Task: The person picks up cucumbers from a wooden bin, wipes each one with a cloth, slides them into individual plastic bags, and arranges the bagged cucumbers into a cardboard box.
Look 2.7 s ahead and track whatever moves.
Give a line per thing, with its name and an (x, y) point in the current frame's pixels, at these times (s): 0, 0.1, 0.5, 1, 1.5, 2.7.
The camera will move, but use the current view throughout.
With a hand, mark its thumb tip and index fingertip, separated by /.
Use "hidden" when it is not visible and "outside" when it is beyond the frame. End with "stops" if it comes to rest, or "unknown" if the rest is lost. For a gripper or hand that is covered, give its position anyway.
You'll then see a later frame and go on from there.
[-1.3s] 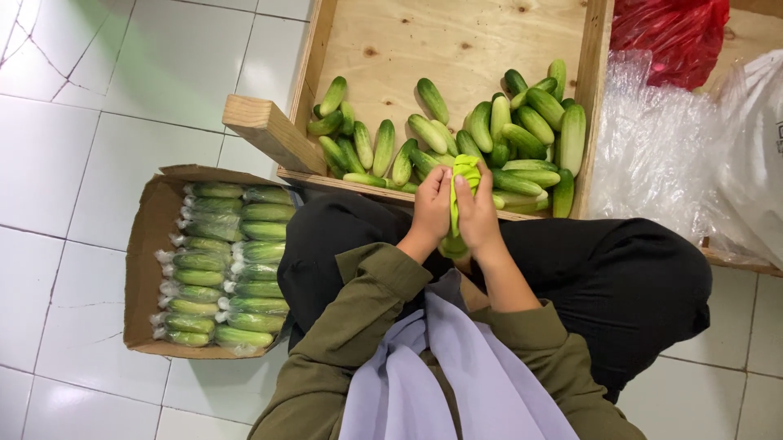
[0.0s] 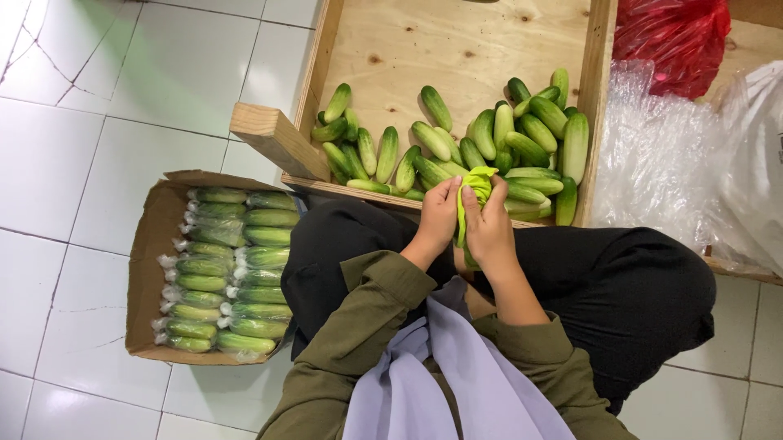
left hand: (457, 176)/(469, 190) (465, 182)/(473, 197) (454, 173)/(462, 179) (458, 178)/(462, 185) (455, 170)/(458, 165) (445, 170)/(448, 181)
right hand: (466, 188)/(486, 177) (483, 182)/(489, 190) (470, 192)/(470, 184) (468, 186)/(489, 173) (468, 194)/(468, 178) (453, 206)/(471, 186)

